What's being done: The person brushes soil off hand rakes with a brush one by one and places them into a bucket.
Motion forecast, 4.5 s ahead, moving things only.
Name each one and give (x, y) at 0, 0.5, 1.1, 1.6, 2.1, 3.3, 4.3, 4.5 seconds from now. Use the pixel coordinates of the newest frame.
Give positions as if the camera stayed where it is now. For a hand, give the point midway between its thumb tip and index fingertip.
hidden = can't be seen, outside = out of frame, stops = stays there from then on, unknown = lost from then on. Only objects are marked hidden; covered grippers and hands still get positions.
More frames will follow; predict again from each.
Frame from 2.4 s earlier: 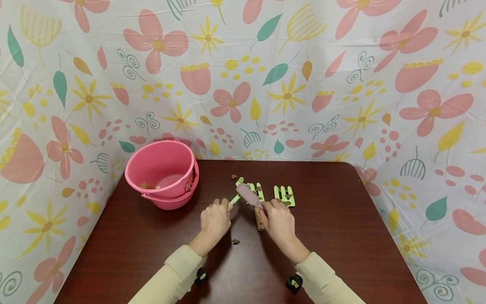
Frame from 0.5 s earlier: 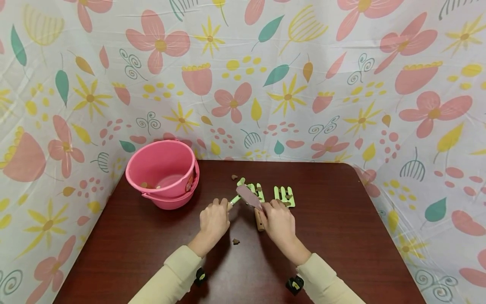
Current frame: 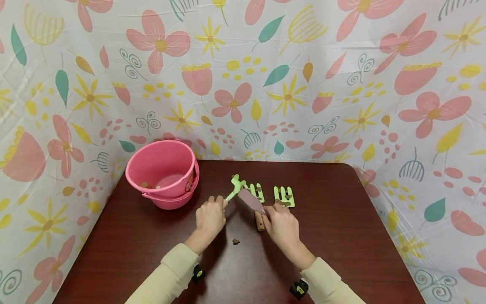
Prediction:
pink brush: (256, 204) (256, 204) (251, 195) (252, 201) (256, 206) (263, 208) (268, 202) (268, 201)
right hand: (271, 212) (272, 212) (267, 203) (268, 208) (273, 214) (280, 216) (285, 210) (284, 209)

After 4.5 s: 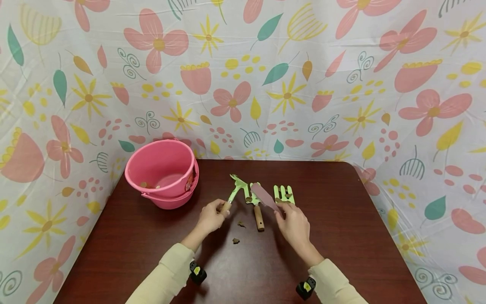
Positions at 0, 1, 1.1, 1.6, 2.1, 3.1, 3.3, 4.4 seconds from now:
pink brush: (268, 200) (260, 191) (259, 191) (254, 191) (254, 192) (268, 193) (273, 194) (260, 191)
green hand rake with bent tines and wooden handle: (231, 198) (240, 204) (240, 204) (244, 205) (244, 206) (240, 204) (238, 203) (237, 208)
left hand: (236, 208) (249, 213) (250, 213) (253, 215) (254, 216) (250, 214) (248, 213) (243, 219)
right hand: (284, 208) (276, 199) (274, 199) (270, 198) (270, 199) (283, 201) (287, 202) (277, 199)

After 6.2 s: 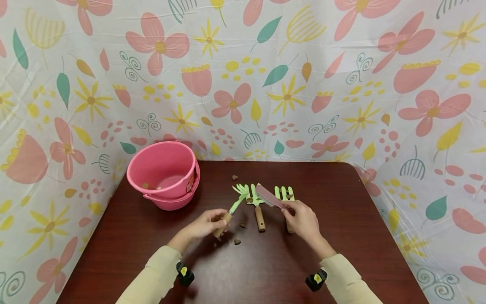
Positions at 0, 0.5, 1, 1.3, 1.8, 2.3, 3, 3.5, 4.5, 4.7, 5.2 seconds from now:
pink brush: (274, 201) (281, 206) (284, 206) (284, 207) (284, 206) (284, 207) stops
green hand rake with bent tines and wooden handle: (232, 209) (226, 204) (218, 195) (212, 192) (202, 186) (191, 176) (170, 165) (163, 164) (163, 172) (163, 173) (164, 176)
left hand: (237, 219) (229, 213) (221, 203) (215, 199) (203, 191) (189, 182) (168, 170) (160, 167) (163, 173) stops
right hand: (290, 207) (298, 213) (301, 214) (301, 214) (301, 214) (301, 214) (302, 215) stops

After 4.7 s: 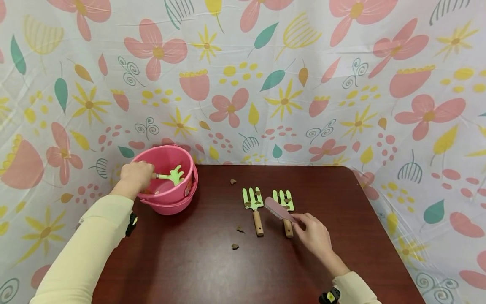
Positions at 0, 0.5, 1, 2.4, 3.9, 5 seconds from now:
pink brush: (283, 213) (284, 214) (285, 215) (287, 213) (291, 211) (295, 211)
green hand rake with bent tines and wooden handle: (160, 177) (161, 180) (161, 186) (159, 190) stops
left hand: (161, 177) (163, 180) (162, 185) (166, 181) (221, 181) (252, 207)
right hand: (300, 220) (301, 221) (301, 222) (304, 221) (308, 219) (311, 220)

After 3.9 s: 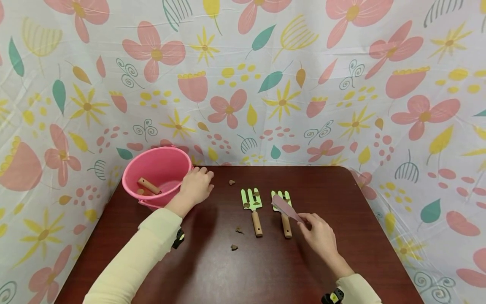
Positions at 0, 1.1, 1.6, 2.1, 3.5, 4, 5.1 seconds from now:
green fork-shaped hand rake with wooden handle: (254, 211) (254, 211) (254, 211) (253, 210) (251, 210) (245, 207) (238, 205)
left hand: (220, 182) (251, 208) (263, 218) (269, 219) (255, 217) (248, 211) (239, 212)

